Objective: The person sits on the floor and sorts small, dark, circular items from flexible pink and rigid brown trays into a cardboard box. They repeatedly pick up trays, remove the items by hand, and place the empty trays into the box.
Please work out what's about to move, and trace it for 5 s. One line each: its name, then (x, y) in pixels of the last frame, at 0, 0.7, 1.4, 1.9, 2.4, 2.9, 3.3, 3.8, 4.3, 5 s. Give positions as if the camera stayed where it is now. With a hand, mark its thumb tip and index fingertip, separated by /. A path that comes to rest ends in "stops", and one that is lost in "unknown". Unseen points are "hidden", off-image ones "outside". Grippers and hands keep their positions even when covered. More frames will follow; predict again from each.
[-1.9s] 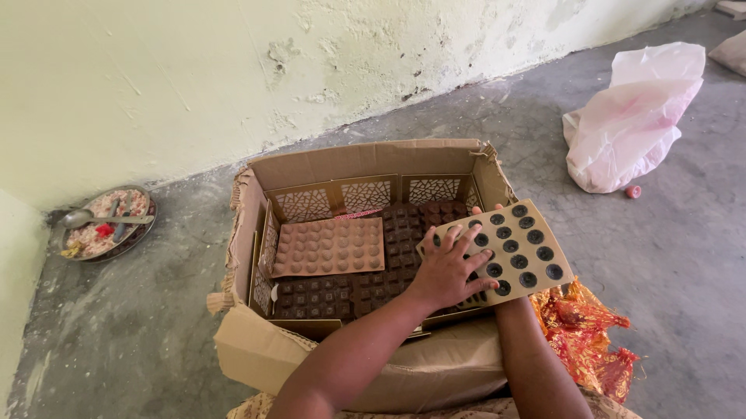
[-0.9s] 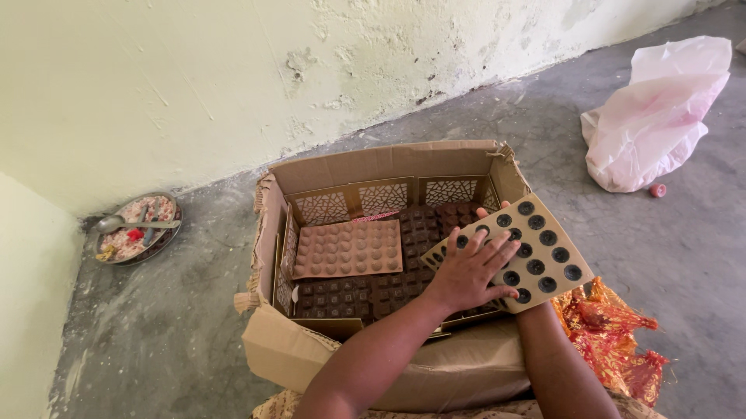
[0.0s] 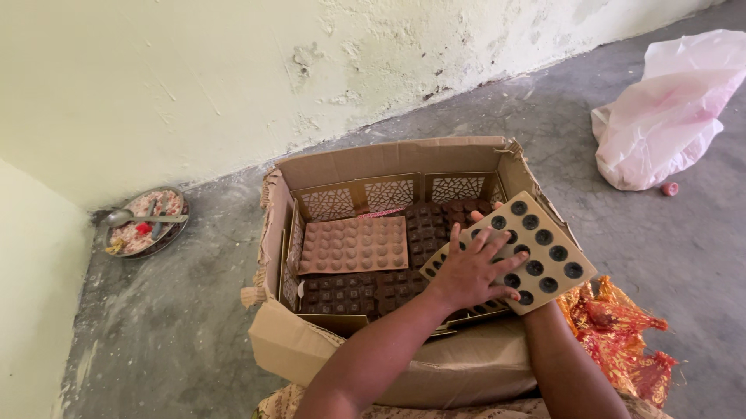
beige silicone mold tray: (513, 256) (511, 263) (512, 262) (511, 262) (507, 263) (495, 268) (492, 267) (474, 258) (434, 251) (444, 259)
left hand: (518, 297)/(526, 255) (518, 290)/(527, 239) (520, 286)/(518, 234) (520, 285)/(527, 246) (520, 280)/(530, 239) (468, 249)/(466, 251) (456, 275)/(462, 258) (437, 242)/(447, 229) (407, 224)/(401, 213) (428, 249)/(412, 228)
right hand: (535, 221)/(498, 205) (537, 226)/(487, 211) (546, 221)/(485, 208) (537, 222)/(481, 213) (534, 228)/(492, 209) (529, 228)/(495, 210) (527, 228)/(498, 217) (510, 229)/(491, 228) (484, 229)/(458, 241) (461, 249)/(471, 244)

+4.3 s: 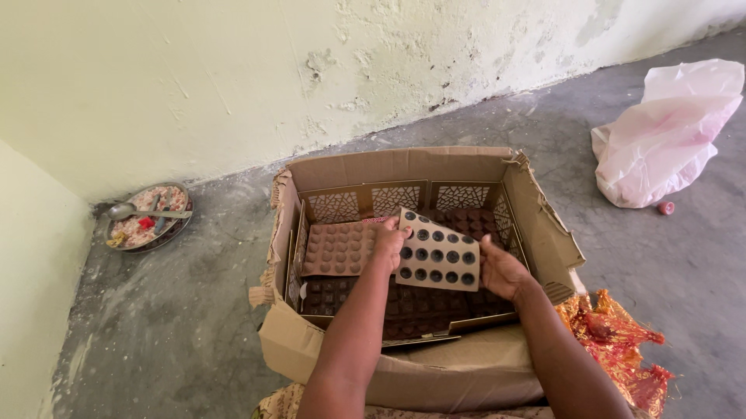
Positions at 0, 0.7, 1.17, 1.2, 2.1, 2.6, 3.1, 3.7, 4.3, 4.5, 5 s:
beige silicone mold tray: (438, 254) (447, 263) (443, 263) (443, 263) (457, 260) (446, 262) (444, 264) (452, 243) (451, 242) (450, 238) (447, 231)
left hand: (412, 227)/(406, 216) (432, 252)/(417, 231) (431, 249)/(417, 232) (431, 249)/(417, 232) (441, 268)/(426, 222) (432, 271)/(409, 228) (419, 281)/(417, 236) (436, 241)/(397, 217) (432, 255)/(427, 228) (435, 247)/(428, 229) (446, 241)/(433, 222)
right hand: (489, 234)/(463, 245) (465, 253)/(474, 249) (459, 271)/(472, 247) (459, 273)/(472, 247) (455, 277)/(490, 248) (458, 271)/(470, 257) (461, 282)/(459, 254) (466, 255)/(479, 233) (475, 251)/(480, 235) (467, 250)/(475, 245) (450, 268)/(453, 238)

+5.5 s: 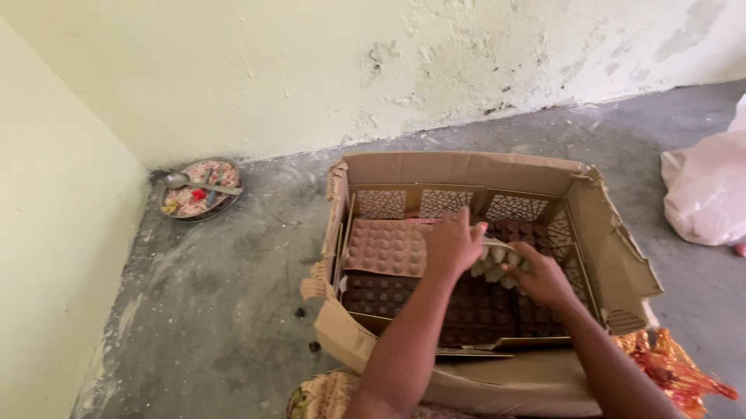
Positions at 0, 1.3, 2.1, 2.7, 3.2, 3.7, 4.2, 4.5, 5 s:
beige silicone mold tray: (495, 261) (380, 275) (432, 310) (443, 312) (438, 318) (423, 303) stops
small dark round piece: hidden outside outside outside outside outside outside outside (238, 417)
small dark round piece: hidden outside outside outside outside outside outside outside (257, 418)
left hand: (484, 225)/(464, 212) (446, 196)/(441, 171) (435, 258)/(429, 256) (376, 284)/(345, 266) (376, 289)/(360, 277) (392, 266)/(388, 239) outside outside (278, 409)/(243, 398)
right hand: (502, 267)/(510, 245) (413, 272)/(411, 266) (470, 311)/(467, 301) (474, 313)/(482, 276) (470, 312)/(471, 276) (464, 315)/(459, 291) (478, 288)/(473, 267) (471, 297)/(474, 274) (458, 288)/(469, 290)

